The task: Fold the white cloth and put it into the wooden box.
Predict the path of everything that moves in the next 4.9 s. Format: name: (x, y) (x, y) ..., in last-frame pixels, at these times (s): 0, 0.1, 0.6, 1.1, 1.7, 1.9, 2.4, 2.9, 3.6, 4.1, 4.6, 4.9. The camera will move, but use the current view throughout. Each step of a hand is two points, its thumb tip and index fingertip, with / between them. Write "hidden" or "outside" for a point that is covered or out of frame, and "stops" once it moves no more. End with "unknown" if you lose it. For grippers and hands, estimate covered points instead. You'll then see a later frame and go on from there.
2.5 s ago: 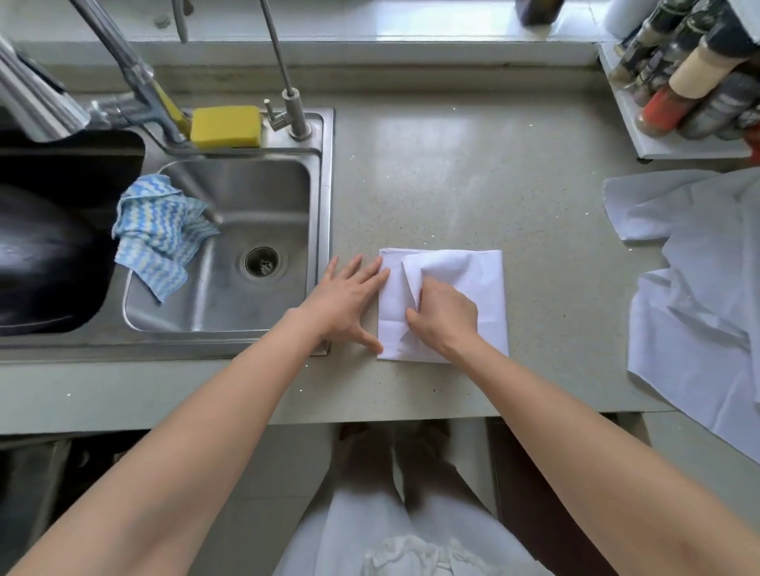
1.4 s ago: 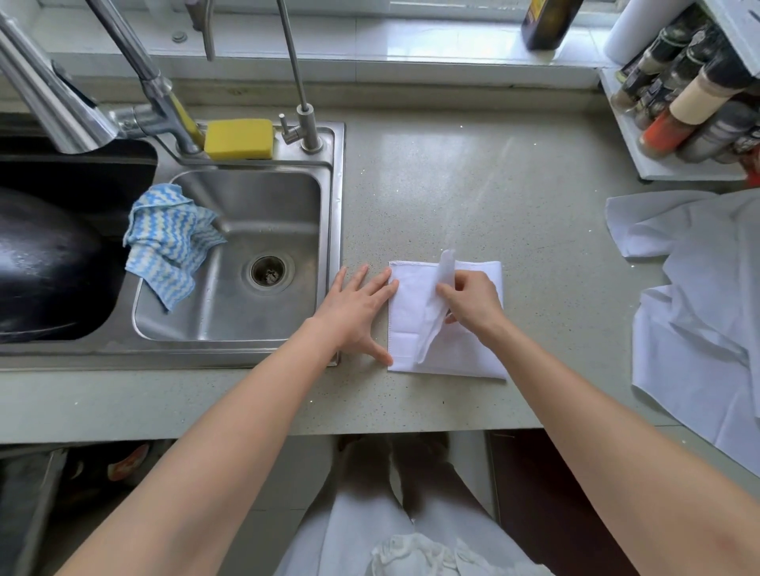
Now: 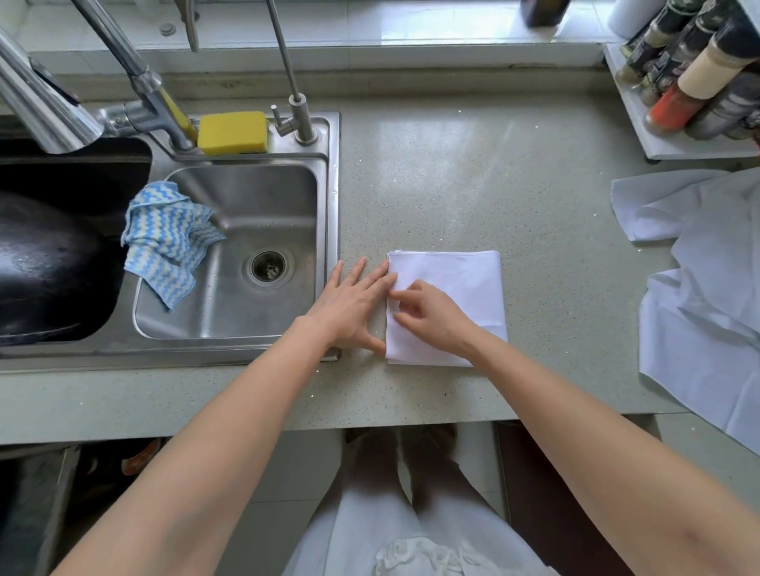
white cloth napkin: (446, 308) (446, 307) (447, 307) (448, 309) (447, 308) (449, 309) (450, 321) (438, 331) (456, 316) (452, 307) stops
left hand: (389, 346)/(396, 266) (388, 346)/(395, 267) (390, 350)/(395, 268) (406, 351)/(402, 266) (404, 360)/(411, 263) (408, 360)/(414, 262) (465, 327)/(439, 276) (452, 378)/(466, 291) (418, 363)/(434, 342) (404, 279)/(395, 302) (400, 281)/(391, 285) (381, 289)/(390, 285)
right hand: (396, 312)/(390, 307) (397, 334)/(391, 311) (455, 377)/(418, 359) (457, 375)/(418, 359) (452, 330)/(446, 287) (471, 282)/(474, 243) (480, 376)/(470, 323) (514, 350)/(479, 326) (497, 353)/(492, 352) (502, 293)/(507, 308) (507, 287)/(506, 297) (515, 293)/(508, 291)

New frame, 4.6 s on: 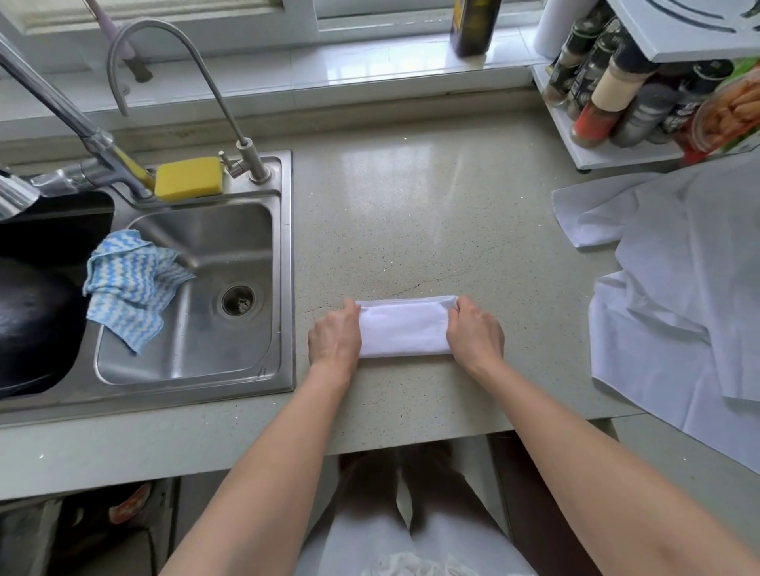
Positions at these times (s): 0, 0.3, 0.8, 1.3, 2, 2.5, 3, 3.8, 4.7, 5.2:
white cloth napkin: (405, 327) (403, 327) (400, 326) (407, 326) (399, 327) (406, 329) (231, 460) hidden outside outside
left hand: (352, 306)/(345, 310) (335, 316)/(345, 311) (341, 311)/(345, 311) (379, 327)/(370, 293) (370, 329)/(370, 295) (359, 320)/(353, 320) (168, 483)/(175, 489) unknown
right hand: (458, 304)/(459, 313) (465, 308)/(461, 306) (463, 309)/(452, 307) (459, 308)/(450, 305) (433, 322)/(439, 286) (446, 293)/(436, 295) (280, 407)/(279, 414) outside outside outside

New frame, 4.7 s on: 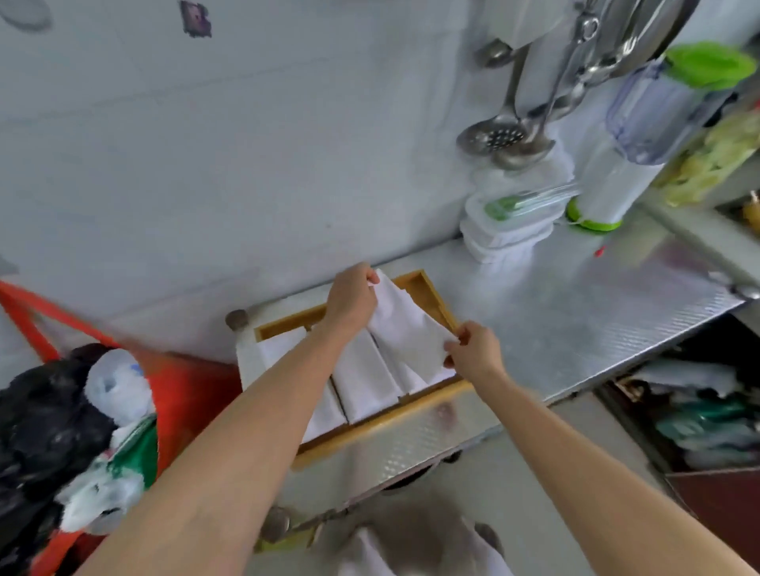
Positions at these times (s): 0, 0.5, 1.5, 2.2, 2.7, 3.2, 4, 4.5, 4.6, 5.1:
white cloth napkin: (410, 327) (412, 342) hidden hidden hidden hidden hidden hidden hidden hidden
left hand: (361, 284)/(371, 280) (403, 310)/(400, 290) outside unknown
right hand: (454, 348)/(455, 346) (446, 368)/(444, 367) outside unknown

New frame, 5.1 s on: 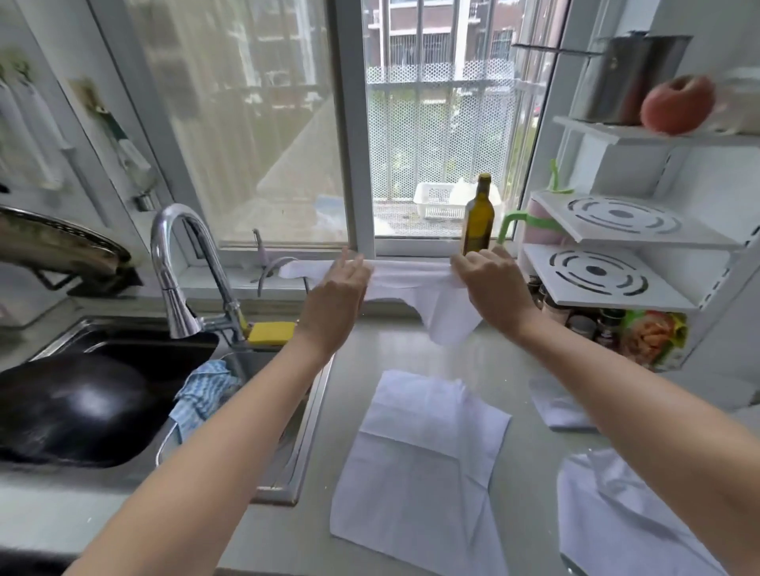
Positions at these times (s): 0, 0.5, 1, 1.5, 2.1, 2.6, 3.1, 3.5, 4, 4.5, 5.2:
white cloth napkin: (410, 289) (383, 425) (391, 502) (410, 468) (420, 463) (409, 467) (404, 466) stops
left hand: (359, 279)/(366, 266) (354, 452)/(344, 466) (361, 516)/(350, 515) (373, 411)/(371, 421) (370, 413)/(368, 416) (371, 415)/(363, 409) (367, 414)/(355, 401) (360, 411)/(354, 419) (363, 411)/(353, 416) (362, 407)/(353, 414) (356, 410)/(355, 416)
right hand: (483, 268)/(468, 274) (485, 463)/(483, 472) (477, 486)/(484, 477) (481, 430)/(483, 442) (481, 424)/(481, 427) (483, 427)/(480, 429) (488, 434)/(480, 427) (486, 434)/(484, 425) (485, 430)/(487, 424) (486, 430)/(486, 425) (401, 445)/(407, 421)

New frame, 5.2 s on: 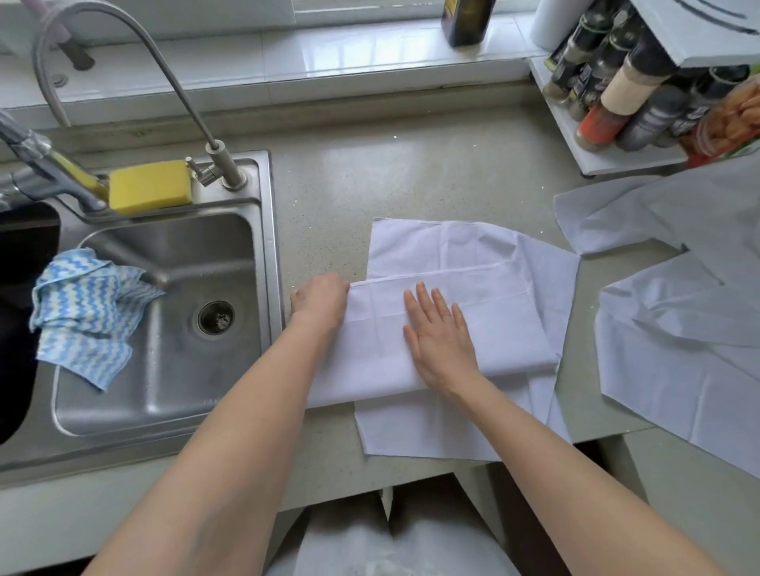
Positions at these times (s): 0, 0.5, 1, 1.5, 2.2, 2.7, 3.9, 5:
white cloth napkin: (416, 335) (421, 333) (422, 332) (426, 330) (425, 331) (478, 318) (406, 333) (402, 334)
left hand: (334, 286)/(333, 291) (390, 345)/(375, 306) (390, 345)/(366, 306) (415, 377)/(401, 303) (428, 380)/(407, 288) (478, 383)/(458, 278) (358, 319)/(359, 331) (375, 332)/(370, 295)
right hand: (409, 322)/(410, 287) (407, 331)/(412, 292) (477, 330)/(486, 292) (489, 323)/(509, 282) (530, 313)/(532, 323) (584, 292)/(589, 312) (370, 347)/(358, 333) (395, 375)/(392, 329)

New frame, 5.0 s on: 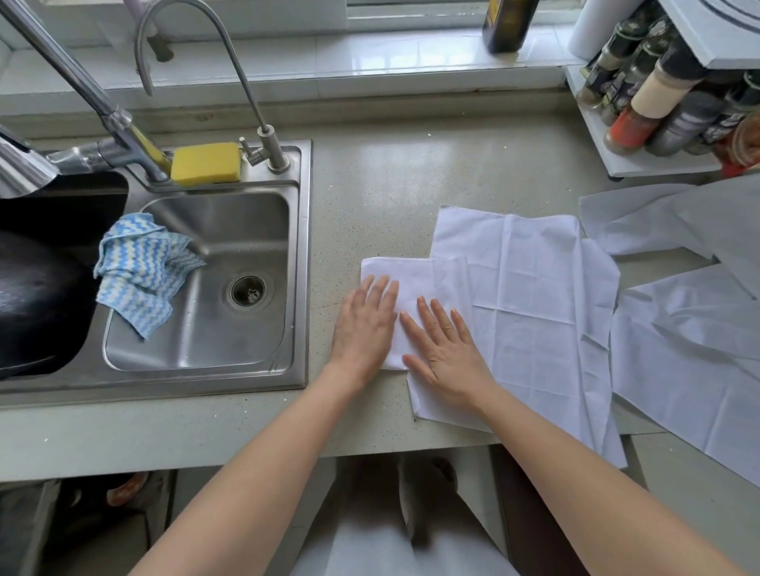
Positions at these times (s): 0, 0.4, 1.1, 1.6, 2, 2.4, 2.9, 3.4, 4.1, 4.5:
white cloth napkin: (416, 312) (414, 312) (416, 313) (419, 314) (432, 286) (440, 324) (436, 314) stops
left hand: (390, 307)/(389, 273) (399, 316)/(389, 300) (410, 312)/(392, 269) (429, 345)/(398, 270) (449, 323)/(419, 274) (396, 357)/(429, 334) (386, 295)/(388, 302) (376, 290)/(375, 298) (378, 286)/(379, 297) (423, 314)/(420, 278)
right hand: (405, 350)/(407, 307) (423, 325)/(438, 285) (441, 348)/(453, 303) (476, 303)/(447, 295) (481, 291)/(481, 294) (470, 352)/(458, 358) (479, 303)/(493, 313) (483, 288)/(484, 303) (428, 317)/(432, 281) (428, 318)/(436, 282)

